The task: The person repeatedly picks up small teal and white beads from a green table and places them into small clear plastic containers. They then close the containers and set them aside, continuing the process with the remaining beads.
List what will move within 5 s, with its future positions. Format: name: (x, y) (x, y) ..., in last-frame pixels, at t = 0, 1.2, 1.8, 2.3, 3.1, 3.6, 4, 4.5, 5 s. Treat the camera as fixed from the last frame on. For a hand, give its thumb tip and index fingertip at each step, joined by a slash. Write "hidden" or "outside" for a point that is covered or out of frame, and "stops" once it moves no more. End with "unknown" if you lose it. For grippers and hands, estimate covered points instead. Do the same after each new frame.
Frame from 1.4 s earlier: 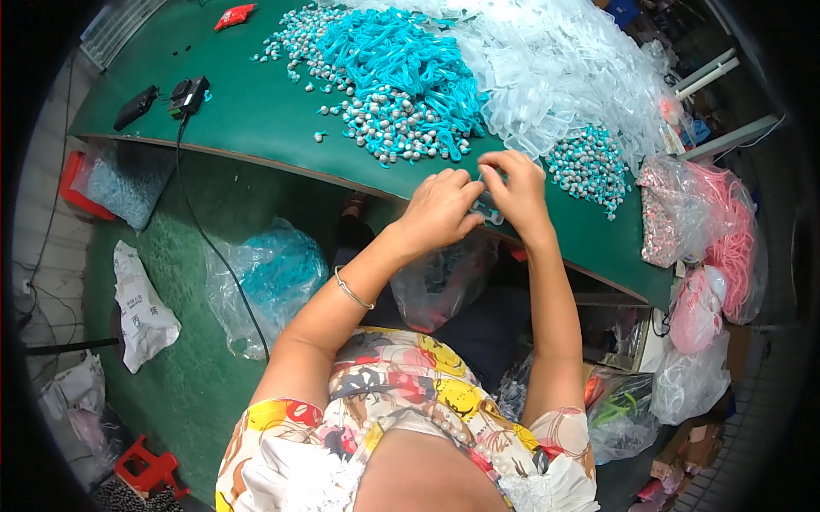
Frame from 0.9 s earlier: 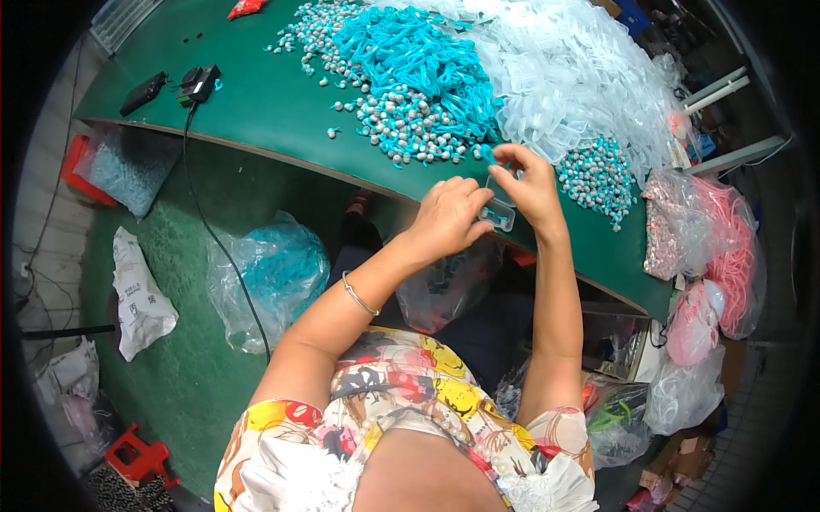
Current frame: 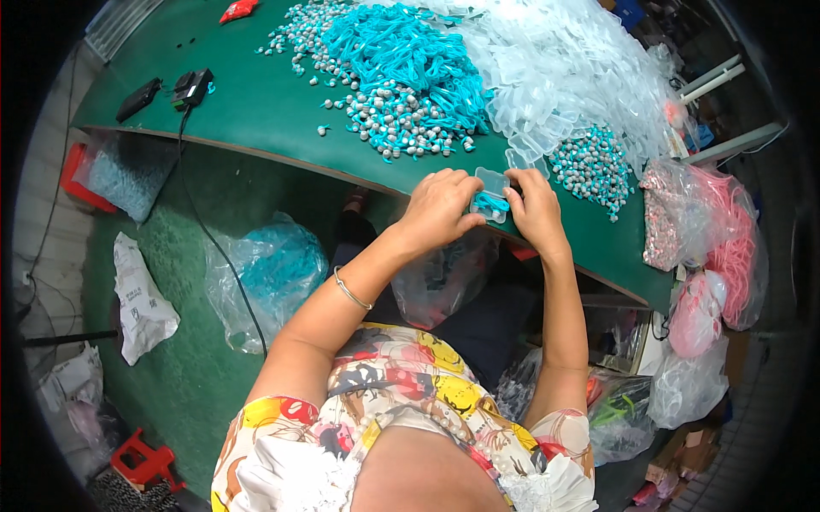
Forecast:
clear plastic container: (489, 196) (494, 208) (494, 220) hidden hidden hidden hidden hidden hidden
clear plastic container: (527, 163) (527, 163) (527, 163) (522, 163) (494, 187) (494, 187) (494, 187) (489, 180) (491, 187)
teal and white bead: hidden hidden hidden hidden hidden hidden (522, 193) (489, 202) (491, 201)
left hand: (478, 218)/(478, 188) (481, 224)/(492, 188) (488, 227)/(484, 211) (480, 265)/(482, 251) (471, 159)/(467, 155) (463, 175)/(458, 172) (474, 187)/(474, 178) (476, 205)/(473, 194) (476, 207)/(477, 191)
right hand: (507, 190)/(509, 173) (511, 225)/(519, 205) (496, 225)/(499, 214) (527, 164)/(531, 155) (569, 191)/(569, 183) (557, 183)/(561, 181) (525, 196)/(527, 187) (492, 202)/(496, 194) (488, 138)/(492, 125)

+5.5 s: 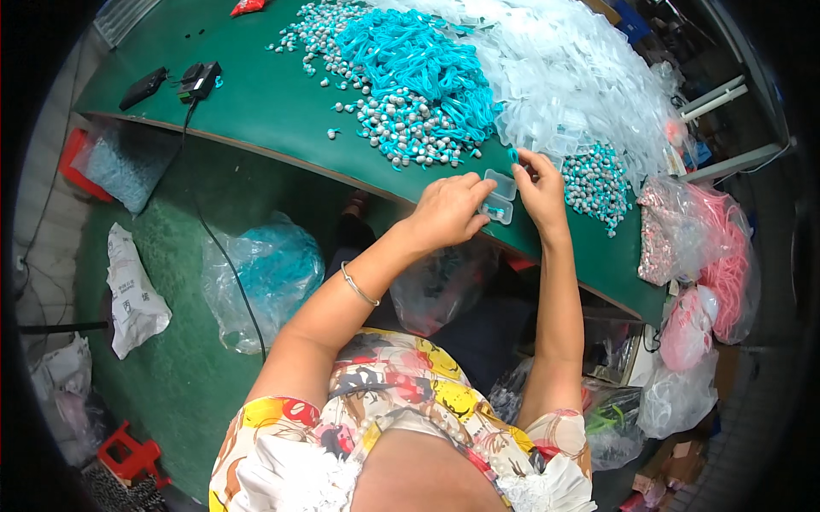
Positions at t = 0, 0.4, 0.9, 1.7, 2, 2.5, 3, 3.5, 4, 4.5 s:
clear plastic container: (497, 197) (496, 195) (496, 194) (496, 196) (496, 199) (500, 208) (502, 212) (496, 226) hidden hidden
coiled teal cord: (514, 156) (499, 200) (491, 203) (497, 205) (495, 208) (496, 212) (499, 213) hidden hidden hidden
left hand: (483, 218)/(492, 184) (483, 218)/(488, 187) (484, 220)/(487, 191) (483, 220)/(486, 191) (481, 223)/(489, 188) (484, 223)/(495, 191) (488, 222)/(500, 195) (490, 231)/(484, 217) (491, 271)/(487, 258) (471, 159)/(473, 155)
right hand: (513, 168)/(515, 151) (506, 207)/(511, 193) (508, 208)/(505, 199) (526, 192)/(519, 177) (510, 191)/(512, 178) (525, 219)/(523, 207) (518, 239)/(523, 219) (492, 234)/(497, 219) (519, 189)/(532, 168) (540, 187)/(543, 174)

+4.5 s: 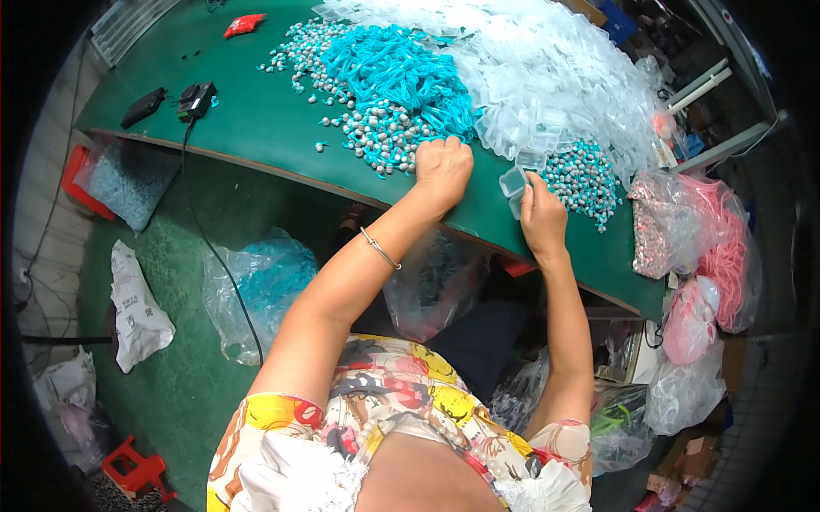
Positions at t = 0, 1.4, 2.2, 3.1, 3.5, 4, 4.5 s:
clear plastic container: (516, 191) (500, 205) (487, 200) (478, 206) (477, 197) stops
coiled teal cord: hidden hidden hidden (460, 148) (481, 194) (489, 178) (482, 175)
teal and white bead: hidden (523, 202) (488, 219) (475, 209) stops
left hand: (455, 165)/(457, 162) (483, 214)/(486, 207) (475, 227)/(475, 207) (468, 219)/(467, 190) (469, 222)/(470, 189) (473, 213)/(468, 182) (453, 181)/(452, 175)
right hand: (524, 187)/(526, 175) (527, 206)/(529, 198) (494, 219)/(493, 208) (459, 154)/(461, 148) (495, 202)/(496, 193) (496, 188)/(495, 182) (491, 179)/(489, 173)

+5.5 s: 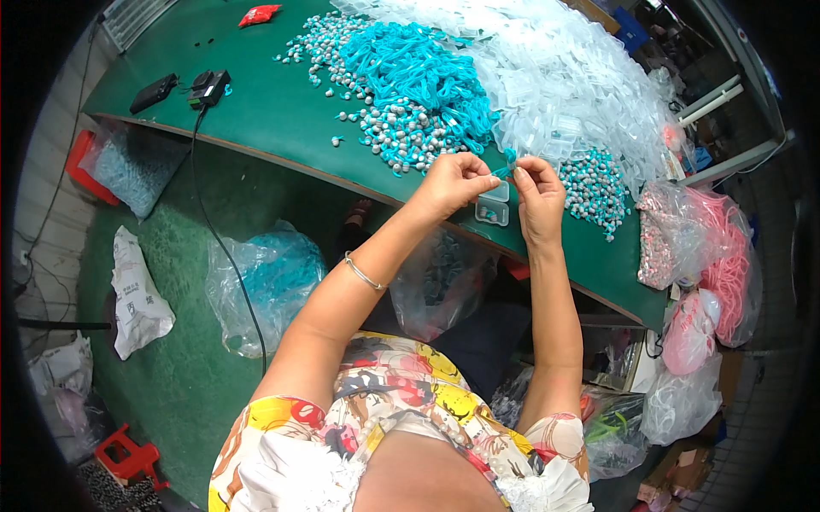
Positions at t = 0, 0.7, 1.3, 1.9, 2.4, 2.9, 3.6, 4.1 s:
clear plastic container: (492, 202) (491, 201) (494, 202) (498, 207) (500, 209) (500, 214) (502, 227) (500, 253)
coiled teal cord: (505, 166) (489, 203) (496, 208) (498, 211) (496, 213) (500, 215) hidden hidden
left hand: (499, 182)/(489, 181) (480, 216)/(484, 182) (481, 225)/(484, 195) (485, 223)/(500, 176) (483, 226)/(501, 186) (489, 221)/(493, 211) (500, 235)/(499, 215) (497, 257)/(491, 242)
right hand: (516, 169)/(517, 159) (505, 206)/(504, 199) (521, 191)/(514, 178) (516, 199)/(516, 187) (514, 226)/(513, 212) (514, 243)/(515, 225) (507, 235)/(510, 218) (523, 199)/(527, 182)

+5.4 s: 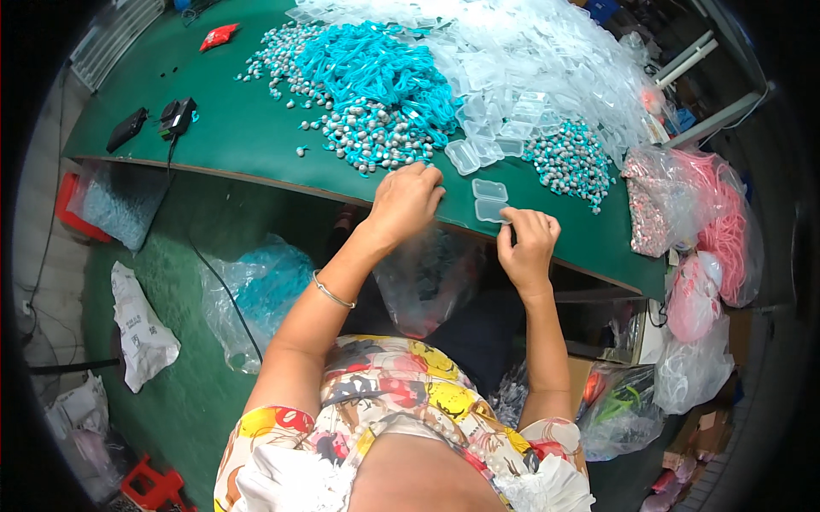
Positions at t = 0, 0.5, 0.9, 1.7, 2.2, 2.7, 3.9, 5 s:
clear plastic container: (489, 201) (487, 202) (487, 202) (487, 200) (473, 210) (474, 204) (471, 206) (471, 214)
coiled teal cord: hidden hidden hidden hidden (444, 133) (481, 139) (470, 212) (468, 212)
teal and white bead: hidden hidden (528, 201) (487, 218) (481, 218) (475, 218) hidden hidden
left hand: (440, 189)/(434, 184) (439, 193)/(440, 184) (484, 213)/(485, 205) (481, 227)/(482, 199) (466, 229)/(464, 203) (469, 227)/(469, 197) (464, 230)/(465, 198) (459, 227)/(457, 204)
right hand: (508, 223)/(505, 213) (545, 183)/(550, 181) (532, 205)/(533, 199) (498, 220)/(497, 215) (443, 140)/(445, 130) (491, 147)/(492, 137) (484, 193)/(487, 181) (486, 214)/(490, 204)

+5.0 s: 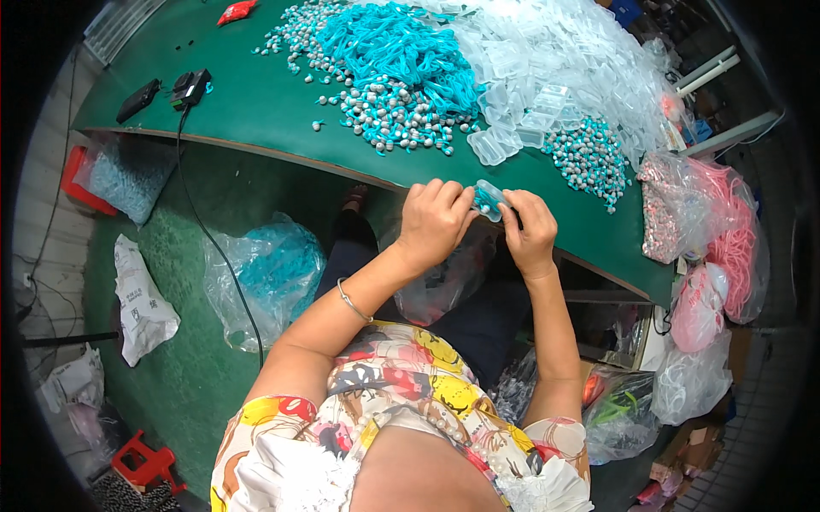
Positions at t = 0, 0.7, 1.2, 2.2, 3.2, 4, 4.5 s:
clear plastic container: (493, 145) (493, 145) (493, 145) (493, 145) (493, 145) (493, 145) (500, 190)
teal and white bead: hidden hidden hidden hidden (547, 156) (534, 186) (502, 209)
left hand: (474, 214)/(474, 190) (472, 213)/(483, 187) (470, 217)/(466, 205) (458, 162)/(456, 158) (459, 165)/(459, 155) (467, 171)/(473, 169) (490, 208)/(497, 198)
right hand: (502, 203)/(507, 193) (488, 221)/(496, 205) (483, 220)/(486, 207) (527, 200)/(531, 189) (548, 159)/(549, 156) (538, 186)/(537, 180) (505, 213)/(509, 206)

